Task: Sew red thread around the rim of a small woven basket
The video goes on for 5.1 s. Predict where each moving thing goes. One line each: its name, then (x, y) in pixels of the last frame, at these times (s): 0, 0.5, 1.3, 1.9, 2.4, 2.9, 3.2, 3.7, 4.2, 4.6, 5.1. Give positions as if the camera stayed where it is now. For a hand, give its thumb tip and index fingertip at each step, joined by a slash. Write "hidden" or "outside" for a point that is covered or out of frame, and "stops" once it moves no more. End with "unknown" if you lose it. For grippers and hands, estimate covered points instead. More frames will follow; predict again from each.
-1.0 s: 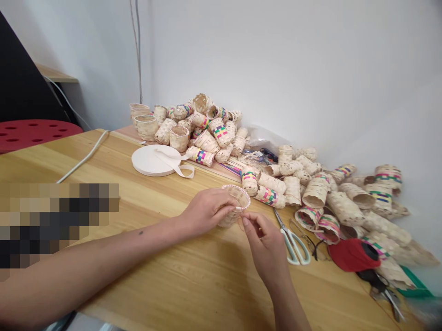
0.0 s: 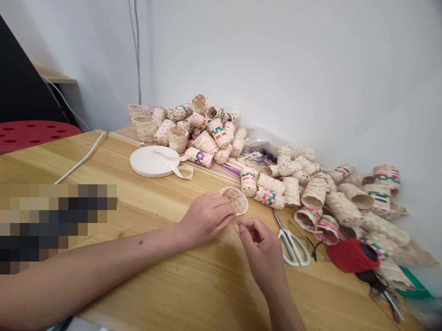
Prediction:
needle with red thread: (238, 222) (242, 216) (241, 220) (262, 196) (254, 208) (248, 217) (244, 222) (244, 218) (243, 219) (243, 222) (238, 220)
left hand: (236, 214)/(234, 217) (235, 214)/(233, 216) (240, 230)/(239, 229) (236, 217)/(231, 221) (235, 216)/(228, 220) (237, 216)/(241, 215) (233, 211)/(236, 211) (233, 213)/(238, 214) (236, 215)/(238, 215) (236, 216)/(233, 219) (237, 219)/(233, 221)
right hand: (242, 225)/(238, 231) (240, 222)/(241, 217) (243, 222)/(242, 232) (268, 188)/(266, 196) unknown

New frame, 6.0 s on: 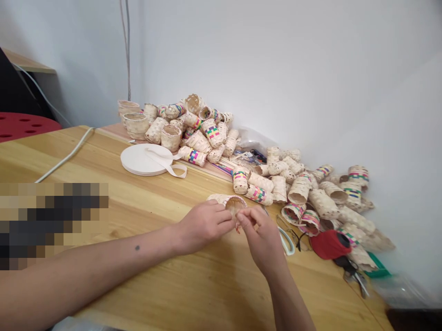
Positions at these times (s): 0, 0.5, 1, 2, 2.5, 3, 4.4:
needle with red thread: (236, 214) (258, 226) (292, 244) hidden hidden (237, 217) (240, 216)
left hand: (234, 226)/(231, 226) (228, 215)/(224, 217) (236, 219)/(234, 220) (235, 216)/(235, 218) (235, 218)/(239, 217) (232, 209)/(234, 212) (231, 214)/(230, 217)

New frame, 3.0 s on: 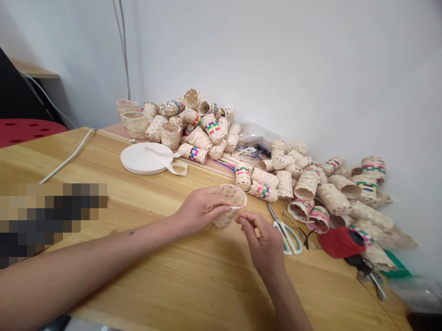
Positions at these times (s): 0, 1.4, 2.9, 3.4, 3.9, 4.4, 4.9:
needle with red thread: (237, 215) (240, 214) (253, 217) hidden hidden hidden hidden
left hand: (231, 207)/(234, 210) (230, 212)/(229, 215) (236, 231)/(231, 230) (229, 212)/(226, 216) (233, 213)/(237, 204) (232, 210)/(237, 213) (233, 212)/(239, 204)
right hand: (242, 219)/(237, 219) (240, 223)/(234, 226) (263, 208)/(258, 214) unknown

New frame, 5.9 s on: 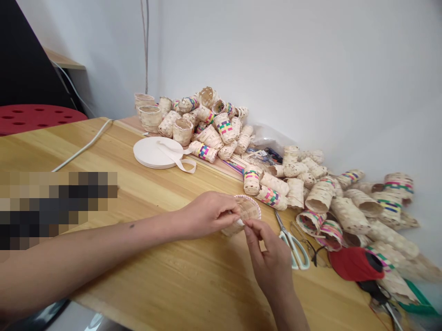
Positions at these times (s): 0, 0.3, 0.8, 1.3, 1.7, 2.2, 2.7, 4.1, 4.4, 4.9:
left hand: (239, 218)/(235, 223) (237, 216)/(238, 220) (239, 220)/(247, 213) (240, 221)/(246, 212) (239, 216)/(245, 217) (245, 226)/(245, 229) (244, 224)/(244, 230) (242, 226)/(239, 228) (242, 228)/(243, 229) (240, 223)/(244, 226)
right hand: (248, 229)/(243, 225) (245, 227)/(239, 226) (253, 234)/(249, 229) (249, 232)/(245, 228) (253, 228)/(248, 230) (253, 231)/(249, 233) (251, 229)/(245, 229) (251, 229)/(245, 229) (251, 229)/(245, 229) (265, 226)/(257, 215)

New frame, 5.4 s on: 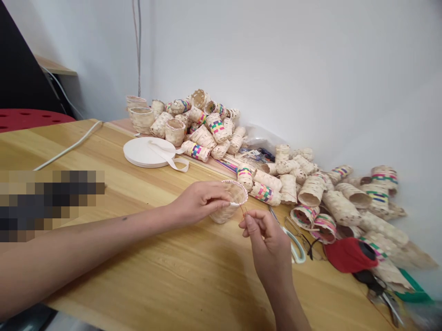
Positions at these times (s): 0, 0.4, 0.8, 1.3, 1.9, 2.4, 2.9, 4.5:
left hand: (231, 204)/(231, 208) (233, 210)/(234, 216) (234, 210)/(241, 211) (232, 206)/(236, 209) (230, 205)/(234, 208) (230, 208)/(237, 211) (232, 211)/(236, 213) (234, 214)/(237, 218)
right hand: (248, 217)/(245, 218) (241, 216)/(237, 213) (240, 216)/(235, 215) (249, 217)/(244, 213) (244, 222)/(239, 228) (243, 224)/(239, 231) (241, 221)/(239, 228) (307, 258)/(299, 242)

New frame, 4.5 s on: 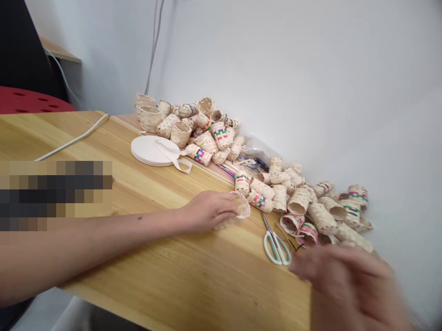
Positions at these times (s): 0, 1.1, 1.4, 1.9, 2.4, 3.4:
right hand: (299, 250)/(293, 239) (243, 225)/(237, 224) (241, 226)/(236, 226) (242, 231)/(237, 227) (243, 233)/(238, 225) (239, 227)/(235, 230)

